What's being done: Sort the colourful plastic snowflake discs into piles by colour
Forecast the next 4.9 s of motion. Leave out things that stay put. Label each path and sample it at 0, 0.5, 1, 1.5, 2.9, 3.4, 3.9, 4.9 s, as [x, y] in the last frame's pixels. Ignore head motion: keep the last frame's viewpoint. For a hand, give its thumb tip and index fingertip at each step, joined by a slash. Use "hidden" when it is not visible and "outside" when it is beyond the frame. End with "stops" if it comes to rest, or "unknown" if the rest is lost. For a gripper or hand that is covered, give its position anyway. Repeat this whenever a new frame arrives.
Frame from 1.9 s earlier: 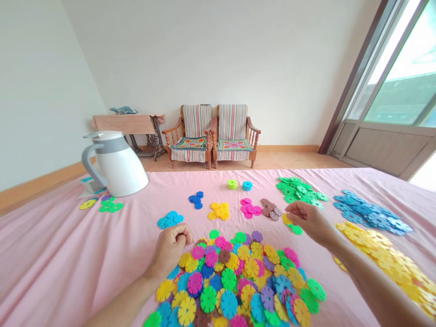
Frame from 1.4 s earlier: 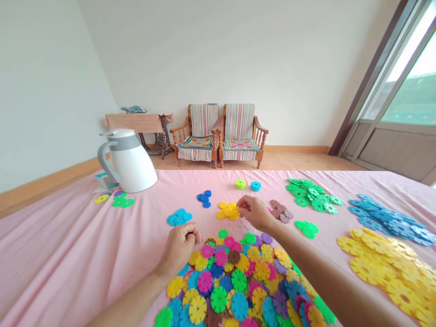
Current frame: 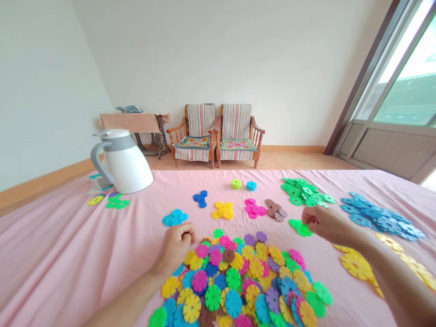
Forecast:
purple snowflake disc: [261, 236] [261, 236] [256, 235] [252, 236] [231, 193] [227, 197] stops
right hand: [313, 226]/[308, 227] [270, 237]/[261, 233] [261, 236]/[256, 232] [257, 242]/[252, 236] [232, 190]/[234, 188] [248, 200]/[245, 203] [278, 255]/[272, 252] [283, 269]/[279, 264]

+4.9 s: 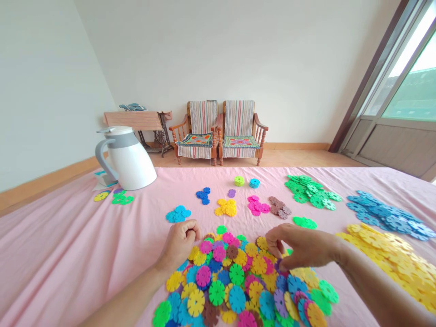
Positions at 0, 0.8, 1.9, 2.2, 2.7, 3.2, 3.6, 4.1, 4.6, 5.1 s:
purple snowflake disc: [281, 267] [231, 191] stops
heap of mixed-colour snowflake discs: [241, 279] [241, 279] [241, 270] [242, 270] [236, 268] [233, 268] [241, 272] stops
brown snowflake disc: hidden hidden hidden [239, 280] [239, 280] [239, 280] [231, 287] [283, 206] [282, 208] hidden
brown snowflake disc: hidden hidden hidden hidden hidden hidden hidden [259, 270] [259, 270] [248, 258]
left hand: [192, 236]/[198, 242] [192, 236]/[200, 242] [232, 296]/[238, 244] outside/[213, 265] [211, 311]/[222, 249] [210, 242]/[216, 226] [197, 221]/[202, 223] [192, 218]/[191, 234] stops
right hand: [286, 266]/[283, 261] [242, 199]/[243, 203] [241, 299]/[230, 245] [286, 296]/[273, 246] [262, 289]/[253, 245] [247, 287]/[238, 273] [235, 295]/[236, 289] [284, 202]/[285, 204] [262, 239]/[259, 243] [248, 252]/[250, 255]

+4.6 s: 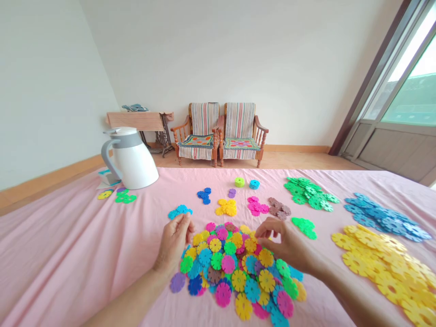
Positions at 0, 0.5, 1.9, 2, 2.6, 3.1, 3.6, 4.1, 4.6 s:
brown snowflake disc: [258, 266] [248, 255] [276, 209] hidden hidden hidden hidden hidden hidden
pink snowflake disc: [263, 235] [263, 235] [263, 235] [263, 235] [263, 235] [265, 233] [256, 211] [254, 211] hidden
yellow snowflake disc: hidden hidden [257, 233] [257, 233] [257, 233] [257, 233] [257, 233] [257, 231] [228, 207]
right hand: [261, 238]/[258, 241] [247, 250]/[250, 253] [278, 207]/[273, 206] [271, 210]/[266, 205] [267, 212]/[261, 208] [270, 235]/[268, 232] [260, 218]/[259, 219] [261, 233]/[260, 230] [232, 207]/[227, 206]

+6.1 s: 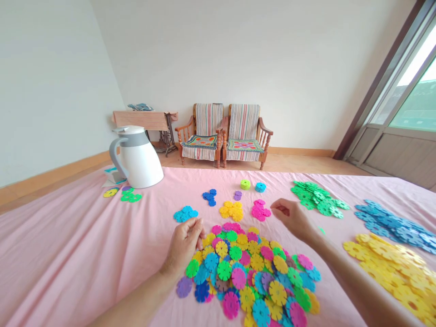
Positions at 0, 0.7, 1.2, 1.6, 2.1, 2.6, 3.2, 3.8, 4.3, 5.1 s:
pink snowflake disc: [234, 227] [231, 230] [262, 209] [259, 208] hidden hidden hidden hidden hidden hidden
pink snowflake disc: [253, 232] [253, 232] [253, 232] [253, 232] [256, 222] [261, 216] hidden hidden hidden hidden
purple snowflake disc: hidden hidden [229, 230] [229, 230] [229, 230] [229, 230] [229, 228] [237, 195] stops
pink snowflake disc: hidden hidden [239, 228] [239, 228] [239, 228] [239, 228] [239, 228] [239, 228] [239, 228] [261, 207]
right hand: [274, 210]/[271, 212] [234, 232]/[232, 240] [268, 207]/[263, 205] [260, 231]/[253, 231] [261, 223]/[260, 226] [254, 219]/[249, 221] [233, 223]/[228, 228] [244, 196]/[240, 197] [248, 231]/[237, 229] [268, 207]/[263, 205]

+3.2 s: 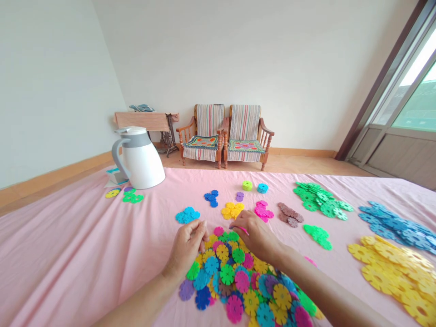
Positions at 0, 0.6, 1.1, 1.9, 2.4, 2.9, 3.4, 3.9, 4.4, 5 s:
purple snowflake disc: [232, 229] [240, 196] stops
pink snowflake disc: [242, 230] [242, 230] [242, 230] [264, 209] [263, 209] hidden hidden hidden hidden hidden
pink snowflake disc: hidden hidden hidden [245, 237] [245, 237] [248, 244] [265, 210] [263, 211] hidden hidden
green snowflake disc: hidden [233, 234] [233, 234] [233, 234] [233, 234] [233, 234] [233, 234] [233, 233] [253, 225] [308, 228]
right hand: [236, 224]/[231, 229] [247, 197]/[242, 198] [251, 232]/[239, 231] [271, 208]/[266, 207] [252, 233]/[243, 234] [252, 252]/[247, 244] [269, 210]/[268, 210] [243, 236]/[230, 237] [260, 224]/[253, 228] [312, 235]/[313, 241]

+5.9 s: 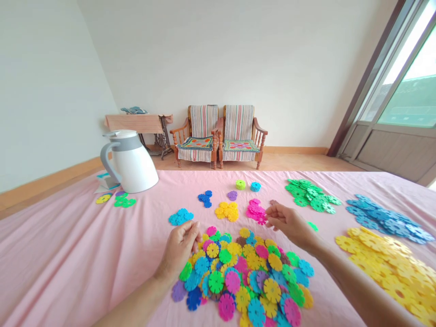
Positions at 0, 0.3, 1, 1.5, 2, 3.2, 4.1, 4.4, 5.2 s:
light blue snowflake disc: hidden hidden hidden [233, 254] [168, 218] [175, 220] hidden hidden hidden
yellow snowflake disc: hidden hidden hidden [249, 253] [267, 241] stops
light blue snowflake disc: hidden hidden hidden hidden [186, 255] [186, 257] [177, 221] stops
green snowflake disc: [185, 272] [185, 272] [185, 272] [185, 272] [185, 272] [185, 272] [185, 272] [185, 272] [191, 260]
left hand: [203, 223]/[200, 239] [203, 223]/[200, 240] [207, 232]/[207, 239] [230, 250]/[228, 258] [168, 220]/[167, 223] [180, 265]/[192, 257] [178, 226]/[178, 221] [178, 224]/[179, 217] [185, 279]/[184, 273]
right hand: [268, 220]/[268, 220] [288, 241]/[287, 240] [285, 255]/[285, 254] [252, 253]/[251, 257] [267, 235]/[267, 242] stops

